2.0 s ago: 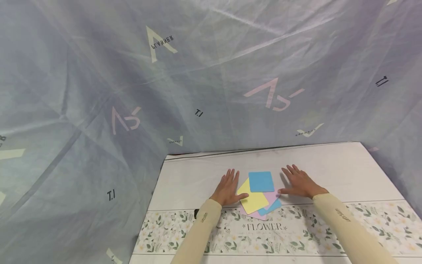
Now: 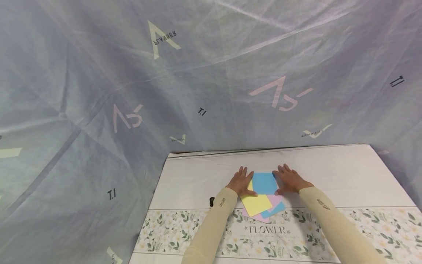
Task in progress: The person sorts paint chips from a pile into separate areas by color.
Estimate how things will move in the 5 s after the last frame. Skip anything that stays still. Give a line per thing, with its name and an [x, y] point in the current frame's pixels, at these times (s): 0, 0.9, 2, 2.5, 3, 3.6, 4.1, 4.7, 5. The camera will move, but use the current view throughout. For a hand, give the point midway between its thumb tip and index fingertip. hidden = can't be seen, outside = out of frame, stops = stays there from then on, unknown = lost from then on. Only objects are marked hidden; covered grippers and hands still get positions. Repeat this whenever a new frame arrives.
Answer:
blue square paint chip: [265, 183] [265, 183] [264, 183] [264, 182] [264, 182] [262, 181] [260, 181] [256, 183] [254, 183]
right hand: [275, 183] [275, 183] [274, 183] [274, 183] [274, 182] [274, 181] [271, 181] [268, 182] [265, 183]

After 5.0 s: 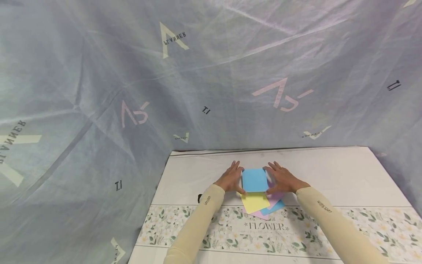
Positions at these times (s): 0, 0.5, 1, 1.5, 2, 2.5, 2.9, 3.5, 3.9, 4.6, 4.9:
blue square paint chip: [255, 180] [253, 181] [250, 181] [247, 181] [245, 181] [242, 182] [240, 182] [235, 183] [233, 183] [230, 185] [228, 185]
right hand: [266, 180] [264, 181] [261, 181] [258, 181] [256, 181] [253, 182] unknown

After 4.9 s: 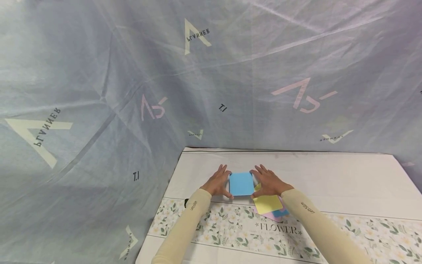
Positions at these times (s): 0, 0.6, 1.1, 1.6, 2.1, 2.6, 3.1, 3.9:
blue square paint chip: [241, 184] [239, 184] [237, 184] [235, 185] [233, 187] [231, 190] [230, 191] [228, 194]
left hand: [233, 185] [230, 186] [229, 186] [227, 187] [225, 190] [223, 191] unknown
right hand: [252, 184] [249, 184] [248, 184] [245, 185] [243, 187] [241, 190] [240, 192] [238, 195]

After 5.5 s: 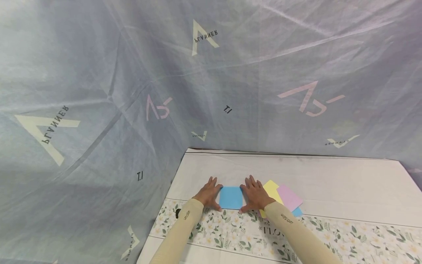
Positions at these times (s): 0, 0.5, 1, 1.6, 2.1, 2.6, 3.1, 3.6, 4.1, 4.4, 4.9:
yellow square paint chip: [264, 213] [264, 213] [264, 213] [264, 213] [264, 213] [264, 213] [264, 213] [264, 213] [282, 206] [281, 206] [277, 206]
left hand: [223, 199] [222, 198] [222, 198] [216, 197] [210, 194] [226, 192] unknown
right hand: [241, 199] [241, 199] [241, 199] [251, 196] [278, 190] [289, 192] [286, 193] [282, 196] [280, 199] stops

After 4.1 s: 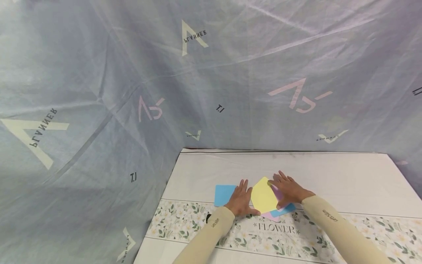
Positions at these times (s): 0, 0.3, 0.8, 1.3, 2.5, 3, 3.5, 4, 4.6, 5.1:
yellow square paint chip: [264, 199] [263, 199] [262, 200] [262, 201] [265, 201] [267, 200] [272, 200] [280, 198] [290, 198] [294, 199]
left hand: [257, 200] [256, 201] [256, 201] [256, 202] [256, 202] [258, 200] [263, 198] [268, 197] [276, 197] [280, 197]
right hand: [274, 195] [273, 196] [273, 197] [274, 198] [275, 198] [278, 197] [283, 197] [290, 196] [298, 197] [303, 198]

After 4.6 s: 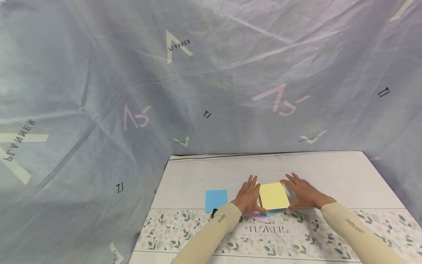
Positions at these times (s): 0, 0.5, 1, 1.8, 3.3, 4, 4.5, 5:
yellow square paint chip: [274, 196] [278, 196] [284, 197] [291, 197] [302, 198] stops
right hand: [285, 196] [290, 197] [296, 198] [302, 198] [315, 201] stops

